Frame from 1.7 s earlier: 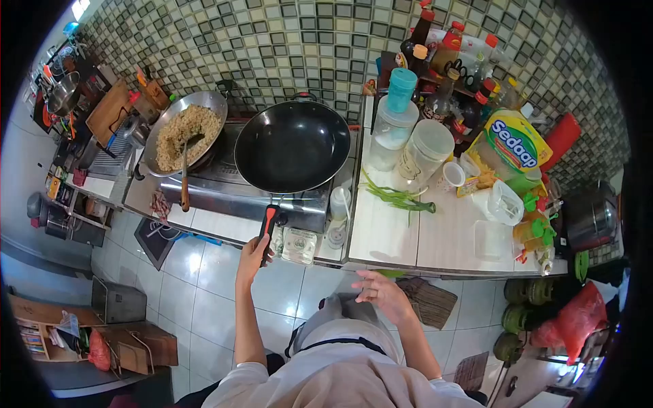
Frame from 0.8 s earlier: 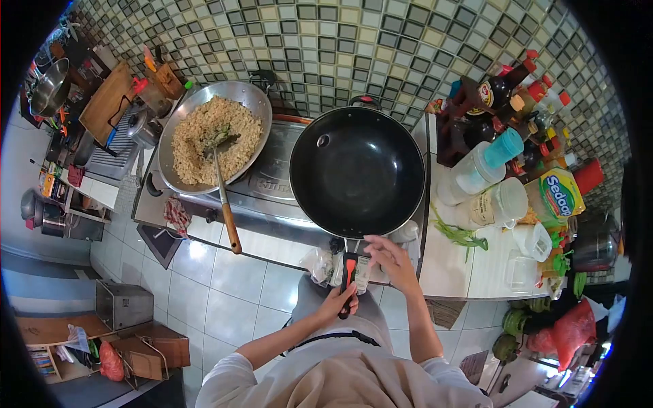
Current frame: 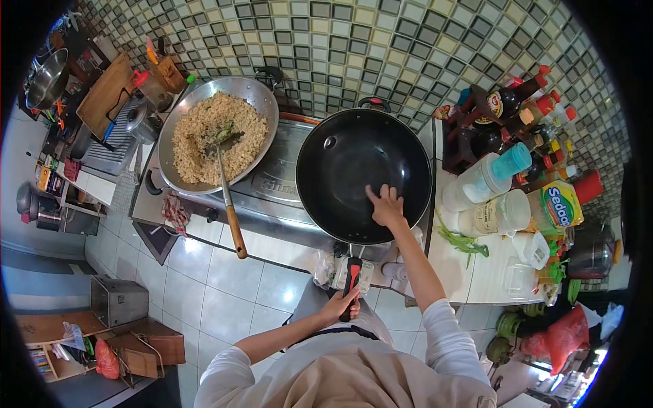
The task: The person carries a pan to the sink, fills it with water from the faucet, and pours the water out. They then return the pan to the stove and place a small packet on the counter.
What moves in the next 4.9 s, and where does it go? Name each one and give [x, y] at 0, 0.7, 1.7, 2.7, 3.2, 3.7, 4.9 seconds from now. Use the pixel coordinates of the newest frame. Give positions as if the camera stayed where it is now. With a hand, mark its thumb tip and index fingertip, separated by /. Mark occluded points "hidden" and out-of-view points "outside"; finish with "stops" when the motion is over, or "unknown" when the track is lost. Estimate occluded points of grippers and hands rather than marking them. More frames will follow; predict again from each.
black wok with red and black handle: [364, 176] [365, 177] [367, 189] [365, 349] [269, 381] [144, 347] [50, 218]
left hand: [358, 288]/[358, 299] [360, 282]/[360, 288] [354, 276]/[341, 285] outside outside [180, 407]/[178, 403] [59, 258]/[60, 259]
right hand: [377, 209]/[369, 187] [374, 215]/[370, 208] [352, 297]/[350, 283] outside/[319, 399] outside [175, 401]/[169, 391] [58, 256]/[59, 252]

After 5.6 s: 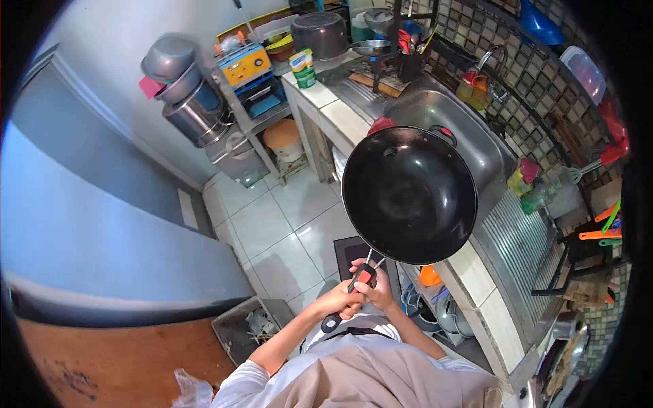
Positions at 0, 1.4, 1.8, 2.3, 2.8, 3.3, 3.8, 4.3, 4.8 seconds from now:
black wok with red and black handle: [409, 195] [453, 102] [455, 100] [455, 97] [456, 98] [454, 102] [451, 113] stops
left hand: [364, 301]/[365, 291] [404, 149]/[405, 143] [404, 142]/[407, 137] [405, 140]/[407, 135] [404, 136]/[408, 132] [399, 140]/[406, 135] stops
right hand: [357, 286]/[356, 265] [501, 120]/[508, 117] [496, 97]/[507, 102] [501, 93]/[503, 97] [498, 95]/[502, 96] [498, 96]/[502, 96] [492, 115]/[496, 120] [486, 122]/[489, 119] [490, 111]/[487, 114]

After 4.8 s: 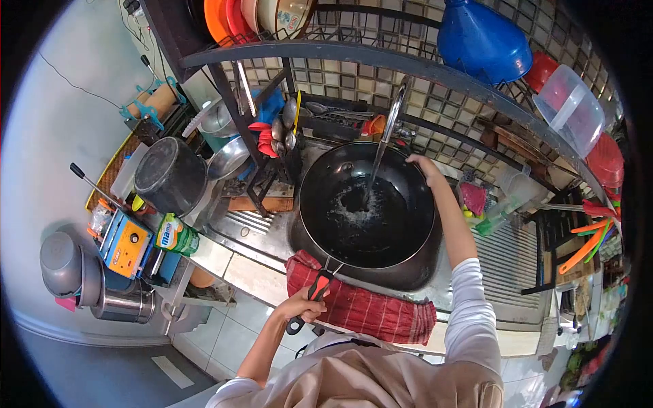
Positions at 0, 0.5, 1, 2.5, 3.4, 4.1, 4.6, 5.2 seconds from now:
right hand: [406, 160]/[403, 161] [415, 134]/[407, 142] [416, 136]/[405, 153] [415, 136]/[410, 154] [414, 137]/[405, 156] [414, 135]/[417, 151] [414, 134]/[413, 153] [417, 131]/[418, 147]

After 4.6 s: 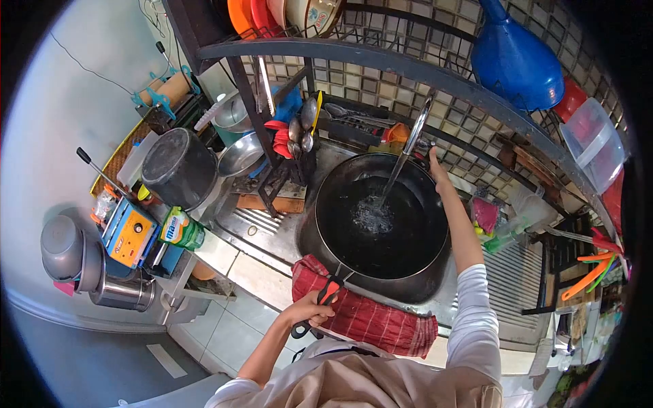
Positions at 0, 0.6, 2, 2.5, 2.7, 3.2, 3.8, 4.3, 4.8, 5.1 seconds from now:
black wok with red and black handle: [382, 216] [385, 213] [382, 227] [390, 263] [386, 276] [398, 328] [447, 399] outside outside outside
left hand: [333, 314]/[333, 302] [337, 312]/[337, 301] [329, 333]/[328, 321] [318, 360]/[320, 349] [310, 372]/[311, 360] [300, 404]/[308, 393] outside outside outside outside
right hand: [434, 146]/[429, 164] [436, 143]/[434, 158] [429, 154]/[423, 167] [447, 187]/[446, 198] [449, 198]/[449, 208] [481, 261]/[478, 266] [524, 352]/[515, 353] outside unknown

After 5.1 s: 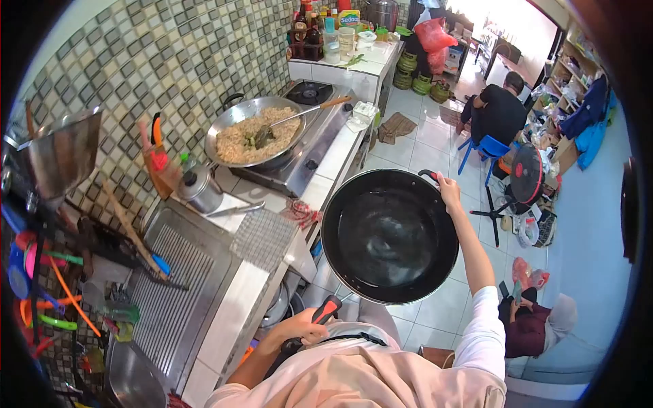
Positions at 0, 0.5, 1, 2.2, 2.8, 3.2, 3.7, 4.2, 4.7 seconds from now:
black wok with red and black handle: [390, 236] [409, 148] [398, 103] [323, 78] [315, 86] [315, 85] [311, 88] [314, 82] [314, 82]
left hand: [327, 335]/[326, 325] [391, 218]/[383, 215] [403, 147]/[397, 146] [377, 81]/[372, 83] [368, 79]/[363, 82] [365, 75]/[363, 78] stops
right hand: [438, 173]/[437, 182] [430, 107]/[430, 117] [405, 74]/[407, 81] [298, 50]/[301, 58] [285, 66]/[287, 70] [283, 67]/[286, 71] [280, 72]/[276, 72] [307, 63]/[301, 61] [309, 60]/[306, 59]

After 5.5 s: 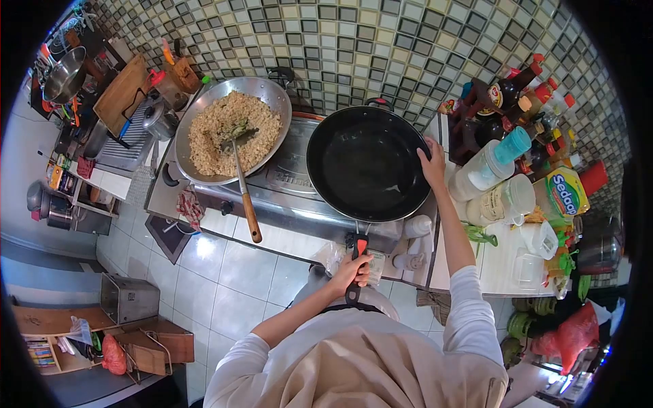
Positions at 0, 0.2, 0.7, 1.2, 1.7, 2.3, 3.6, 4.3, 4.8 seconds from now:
left hand: [371, 256]/[368, 258] [368, 256]/[366, 258] [367, 256]/[363, 258] [366, 255]/[362, 259] [363, 252]/[362, 260] [331, 247]/[333, 247] [324, 290]/[337, 290] [310, 270]/[319, 267] [326, 207]/[328, 209]
right hand: [419, 149]/[427, 139] [423, 159]/[430, 147] [432, 195]/[436, 186] [438, 206]/[439, 197] [433, 220]/[431, 214] [394, 238]/[392, 240] [330, 309]/[329, 295] [352, 245]/[351, 250] [365, 260]/[370, 257]

